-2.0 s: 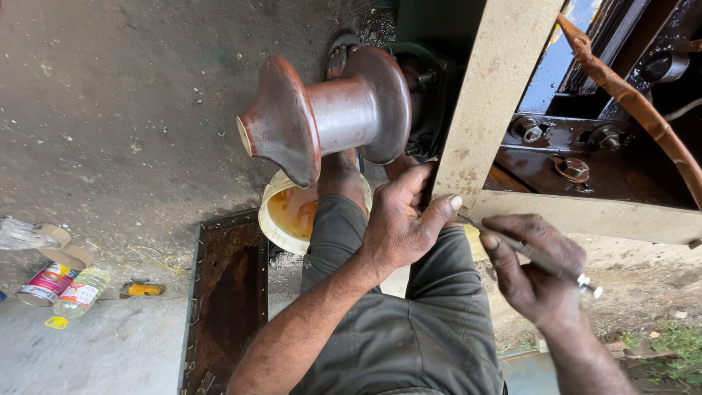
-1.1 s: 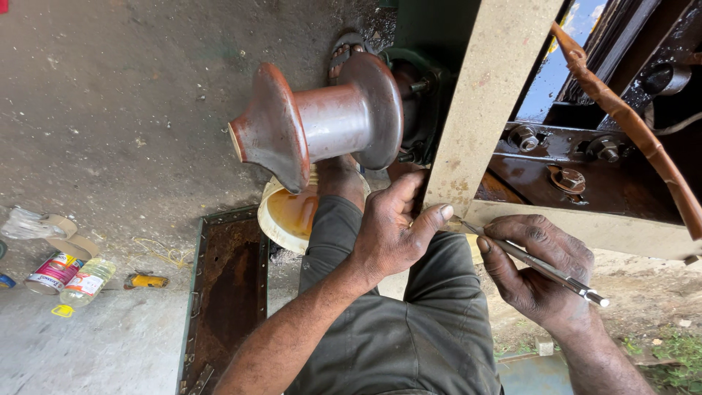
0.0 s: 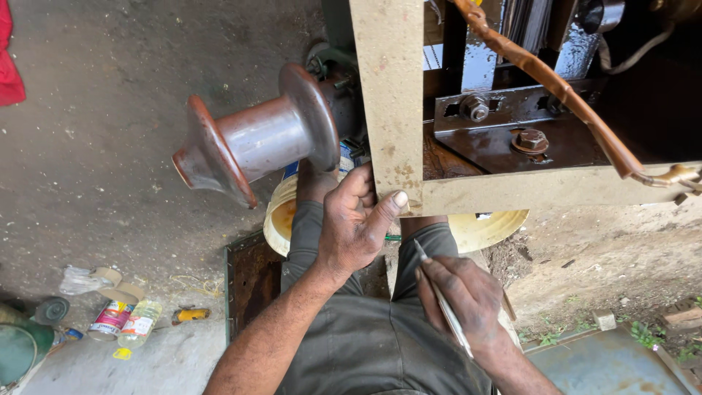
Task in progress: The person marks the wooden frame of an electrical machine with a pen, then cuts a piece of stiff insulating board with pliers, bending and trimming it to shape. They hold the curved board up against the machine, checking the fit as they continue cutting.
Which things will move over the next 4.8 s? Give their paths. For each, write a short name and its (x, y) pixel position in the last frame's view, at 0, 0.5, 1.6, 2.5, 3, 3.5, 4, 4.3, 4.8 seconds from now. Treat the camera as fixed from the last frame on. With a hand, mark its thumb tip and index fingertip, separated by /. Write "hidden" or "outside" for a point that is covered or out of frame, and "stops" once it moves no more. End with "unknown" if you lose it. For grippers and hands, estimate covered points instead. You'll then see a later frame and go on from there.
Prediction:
silver pen: (444, 302) (492, 272) (471, 262) (489, 268) (507, 237) (500, 297) (476, 301) (453, 273) (466, 307)
left hand: (401, 196)/(396, 168) (412, 196)/(407, 168) (409, 189)/(403, 166) (413, 194)/(409, 175) (416, 201)/(413, 176) (410, 206)/(406, 183) (408, 208)/(405, 180) (413, 211)/(408, 185) (403, 217)/(398, 199)
right hand: (422, 269)/(429, 263) (458, 234)/(464, 230) (437, 224)/(441, 223) (452, 233)/(455, 226) (453, 218)/(458, 207) (469, 252)/(478, 246) (448, 252)/(459, 243) (425, 235)/(433, 222) (437, 258)/(454, 252)

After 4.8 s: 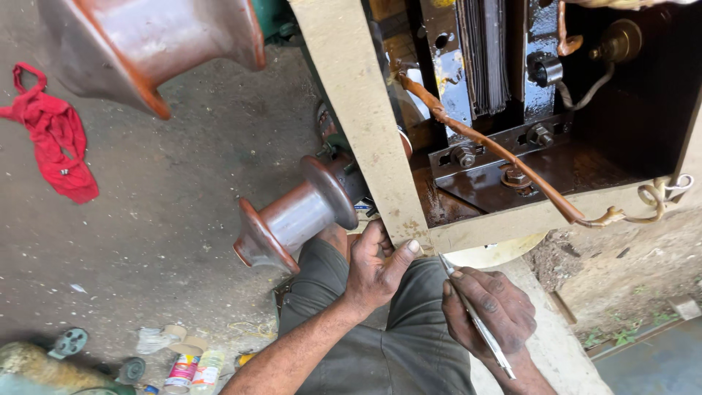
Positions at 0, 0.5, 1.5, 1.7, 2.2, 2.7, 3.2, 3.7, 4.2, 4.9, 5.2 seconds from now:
silver pen: (477, 318) (441, 299) (529, 326) (554, 316) (546, 308) (593, 292) (621, 267) (611, 264) (605, 260) (649, 265) (650, 267)
left hand: (413, 245)/(407, 229) (414, 245)/(408, 234) (405, 314)/(389, 289) (602, 277)/(645, 264) (610, 174)/(635, 161) (601, 168)/(614, 157) (613, 168)/(632, 167) (611, 180)/(630, 172) (617, 178)/(631, 173) (640, 207)/(666, 169) (638, 215)/(665, 171)
right hand: (447, 278)/(457, 272) (414, 273)/(418, 256) (505, 289)/(517, 284) (533, 281)/(547, 278) (533, 273)/(546, 271) (582, 251)/(604, 250) (610, 221)/(638, 221) (596, 222)/(629, 215) (596, 216)/(631, 212) (614, 221)/(618, 224) (617, 221)/(618, 224)

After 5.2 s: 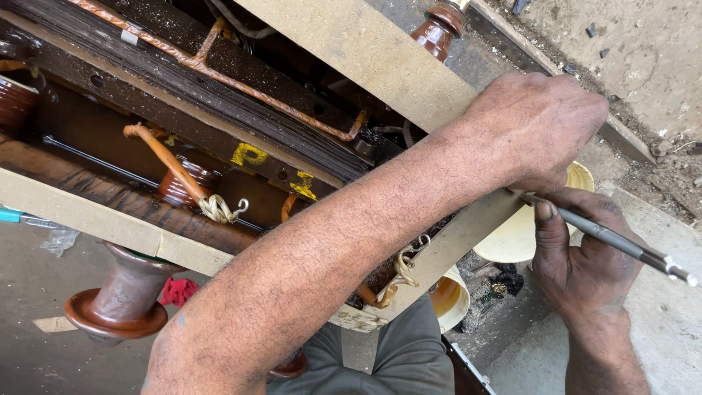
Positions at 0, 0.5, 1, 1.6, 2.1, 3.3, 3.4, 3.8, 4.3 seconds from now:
silver pen: (605, 236) (593, 243) (550, 274) (554, 277) (541, 261) (539, 258) (539, 257) (540, 269) (543, 272)
left hand: (577, 178)/(574, 120) (555, 162)/(569, 122) (515, 160)/(527, 153) (504, 168)/(525, 154) (496, 169)/(520, 150) (496, 171)/(525, 151) (498, 170)/(527, 151) (498, 167)/(530, 150) (504, 164)/(530, 148)
right hand: (541, 205)/(551, 203) (532, 211)/(544, 208) (515, 236)/(532, 229) (527, 232)/(543, 226) (507, 221)/(527, 212) (503, 217)/(522, 206) (504, 216)/(521, 207) (504, 221)/(520, 215) (506, 218)/(520, 214)

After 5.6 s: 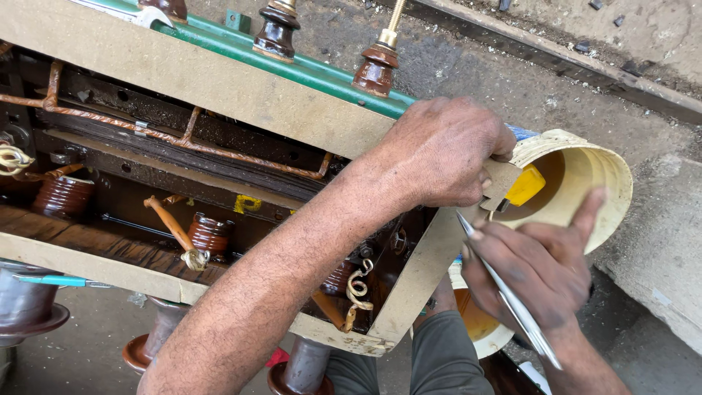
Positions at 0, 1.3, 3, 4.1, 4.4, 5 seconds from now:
silver pen: (508, 292) (572, 248) hidden hidden hidden hidden
teal-handled metal snips: (68, 281) (68, 281) (68, 281) (84, 281) (67, 322) outside
left hand: (472, 176)/(493, 160) (469, 187)/(491, 161) outside (80, 263)/(92, 254) (58, 306)/(70, 301) outside
right hand: (467, 239)/(472, 239) (529, 205)/(534, 202) unknown

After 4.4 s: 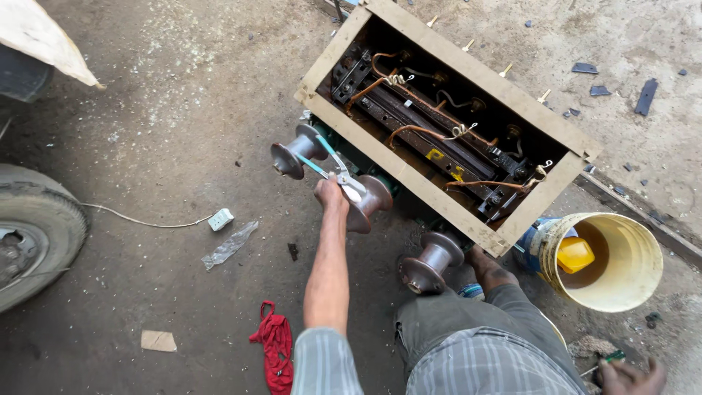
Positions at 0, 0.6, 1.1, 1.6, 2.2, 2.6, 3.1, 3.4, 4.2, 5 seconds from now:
teal-handled metal snips: (336, 171) (439, 322) (497, 292) (493, 307) (511, 318) (551, 299) (626, 297) (655, 287) (634, 284) (493, 254)
short tan insulating board strip: (541, 197) (541, 197) (541, 197) (541, 197) (541, 197) (541, 197) (541, 197) (536, 195) (596, 212) (445, 336)
left hand: (332, 164)/(335, 166) (426, 315)/(428, 307) (456, 275)/(477, 255) (474, 272)/(492, 277) (506, 291)/(518, 286) (535, 256)/(554, 265) (609, 229)/(585, 214) (534, 213)/(534, 186) (576, 242)/(570, 210) (456, 356)/(453, 319)
right hand: (599, 354)/(649, 355) (460, 353)/(464, 326) (498, 360)/(486, 354) (517, 321)/(531, 301) (514, 310)/(524, 311) (575, 331)/(594, 318) (598, 356)/(578, 337) (629, 339)/(609, 321) (627, 337)/(604, 324) (477, 328)/(464, 321)

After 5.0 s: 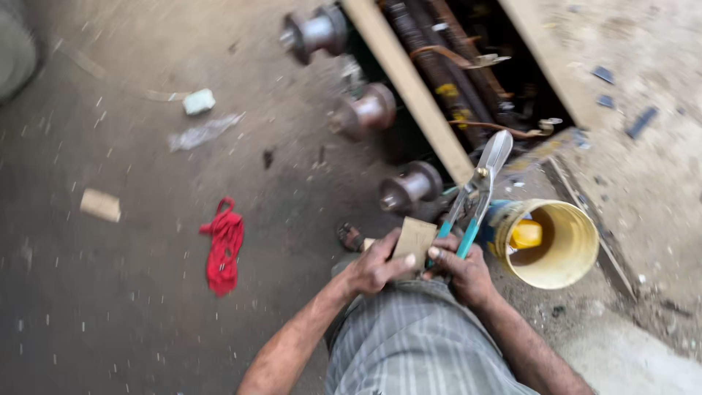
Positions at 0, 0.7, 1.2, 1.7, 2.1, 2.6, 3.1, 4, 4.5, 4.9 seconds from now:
teal-handled metal snips: (477, 189) (362, 241) (362, 257) (372, 260) (369, 264) (372, 262) (369, 262) (354, 215) (337, 196) (346, 259)
short tan insulating board strip: (410, 244) (233, 242) (263, 249) (269, 258) (257, 269) (246, 276) (265, 288) (305, 287) (283, 260) (165, 245)
left hand: (413, 263)/(420, 235) (256, 232)/(275, 229) (291, 238)/(306, 238) (302, 245)/(316, 247) (292, 256)/(309, 254) (283, 262)/(303, 258) (302, 270)/(319, 270) (308, 291)/(316, 274) (281, 266)/(303, 258) (170, 252)/(200, 208)
right hand: (437, 251)/(426, 244) (399, 294)/(374, 290) (391, 326)/(369, 315) (394, 329)/(371, 320) (392, 322)/(370, 320) (388, 315)/(377, 314) (387, 314)/(370, 311) (365, 286)/(355, 276) (329, 266)/(331, 270) (384, 309)/(361, 301)

